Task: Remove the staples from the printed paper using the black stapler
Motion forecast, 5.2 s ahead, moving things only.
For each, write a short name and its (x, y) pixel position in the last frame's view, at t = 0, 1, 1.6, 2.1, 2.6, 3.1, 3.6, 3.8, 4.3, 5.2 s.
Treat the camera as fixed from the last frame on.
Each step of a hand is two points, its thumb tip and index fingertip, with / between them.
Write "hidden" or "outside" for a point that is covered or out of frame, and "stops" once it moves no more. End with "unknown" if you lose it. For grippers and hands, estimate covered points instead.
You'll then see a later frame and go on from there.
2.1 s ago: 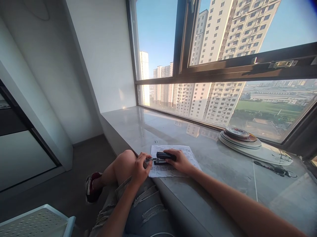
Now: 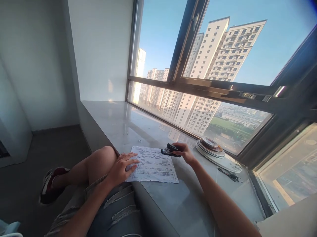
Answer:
black stapler: (171, 150) (178, 156) (175, 156) (172, 156) (171, 155) (173, 156) (180, 144) (156, 148) (157, 154) (149, 157)
left hand: (136, 165)/(140, 161) (136, 163)/(139, 161) (136, 164)/(139, 161) (136, 164)/(139, 161) (136, 164)/(139, 161) (136, 164)/(138, 162) (136, 164)/(141, 161) (136, 163)/(141, 157) (131, 158)/(135, 156) (134, 161)/(136, 154)
right hand: (173, 152)/(171, 146) (179, 160)/(176, 155) (168, 144)/(170, 152) (167, 148)/(172, 156) (167, 148)/(169, 156) (165, 148)/(169, 154) (177, 144)/(180, 147) (156, 149)/(159, 151) (156, 156)/(160, 156) (157, 155)/(150, 153)

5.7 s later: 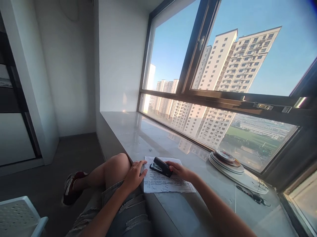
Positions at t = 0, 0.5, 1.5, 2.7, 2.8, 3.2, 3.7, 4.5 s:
left hand: (147, 170)/(148, 163) (145, 167)/(145, 160) (148, 161)/(148, 159) (151, 153)/(154, 151) (150, 153)/(153, 152) (147, 148)/(148, 149) (147, 155)/(150, 153) (150, 162)/(152, 155)
right hand: (170, 167)/(162, 164) (160, 170)/(158, 163) (159, 167)/(158, 158) (166, 153)/(166, 153) (166, 153)/(166, 153) (170, 147)/(170, 149) (160, 166)/(160, 158) (160, 168)/(159, 159)

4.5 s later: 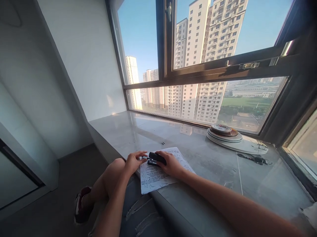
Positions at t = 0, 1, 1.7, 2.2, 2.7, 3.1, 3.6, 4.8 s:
black stapler: (157, 159) (157, 160) (157, 163) (157, 163) (168, 164) (185, 152) (168, 153) (154, 165)
printed paper sheets: (163, 170) (163, 170) (163, 170) (163, 170) (174, 171) (189, 163) (172, 160) (161, 171)
left hand: (147, 159)/(147, 152) (147, 160)/(148, 156) (148, 163)/(150, 154) (128, 157)/(130, 157) (125, 158)/(129, 159) (126, 159)/(129, 162) (126, 159)/(129, 162) (141, 166)/(145, 162)
right hand: (158, 163)/(154, 154) (158, 163)/(155, 154) (157, 166)/(153, 157) (156, 162)/(154, 158) (177, 160)/(174, 162) (177, 146)/(175, 144) (158, 150)/(152, 147) (150, 153)/(149, 154)

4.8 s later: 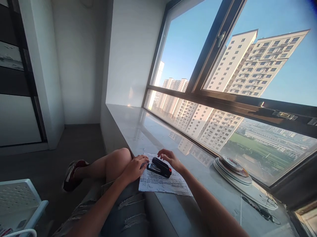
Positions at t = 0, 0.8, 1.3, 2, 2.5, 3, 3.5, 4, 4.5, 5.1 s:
black stapler: (159, 168) (197, 165) (192, 167) (186, 167) (185, 165) (184, 165) (185, 164) (188, 169) (197, 166) (170, 156)
right hand: (160, 155)/(157, 156) (199, 170)/(195, 162) (191, 171)/(189, 167) (182, 157)/(185, 168) (183, 157)/(184, 167) (182, 157)/(184, 167) (182, 157)/(184, 167) (182, 158)/(183, 167) (198, 156)/(198, 159) (169, 156)/(170, 150)

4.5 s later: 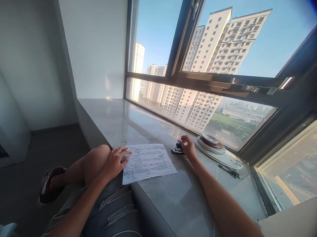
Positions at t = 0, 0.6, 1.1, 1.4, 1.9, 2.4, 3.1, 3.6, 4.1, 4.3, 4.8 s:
black stapler: (179, 149) (152, 145) (145, 154) (144, 153) (144, 154) (143, 153) (145, 154) (145, 153) (144, 153) (143, 151) (145, 149)
left hand: (128, 157)/(132, 153) (129, 156)/(132, 156) (128, 156)/(133, 153) (126, 157)/(129, 148) (128, 158)/(130, 149) (128, 158)/(130, 149) (129, 157)/(131, 150) (129, 157)/(131, 149) (129, 155)/(129, 147) (122, 146)/(124, 142) (121, 150)/(124, 146)
right hand: (179, 140)/(180, 142) (151, 145)/(151, 138) (156, 141)/(150, 145) (154, 147)/(150, 148) (154, 145)/(150, 147) (154, 150)/(148, 150) (158, 154)/(151, 147) (156, 154)/(149, 146) (146, 158)/(145, 154) (148, 156)/(142, 148) (149, 153)/(145, 146)

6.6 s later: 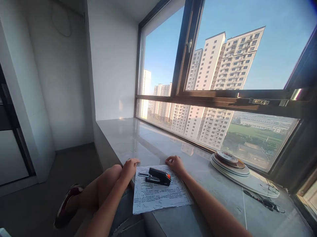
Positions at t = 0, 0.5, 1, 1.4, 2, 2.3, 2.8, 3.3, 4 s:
left hand: (137, 163)/(142, 162) (136, 164)/(140, 162) (130, 165)/(131, 163) (128, 164)/(127, 163) (128, 165)/(129, 165) (129, 165)/(130, 164) (128, 165)/(128, 164) (133, 169)/(134, 164) (143, 176)/(143, 170)
right hand: (167, 162)/(166, 162) (167, 159)/(168, 162) (156, 179)/(157, 173) (158, 179)/(158, 174) stops

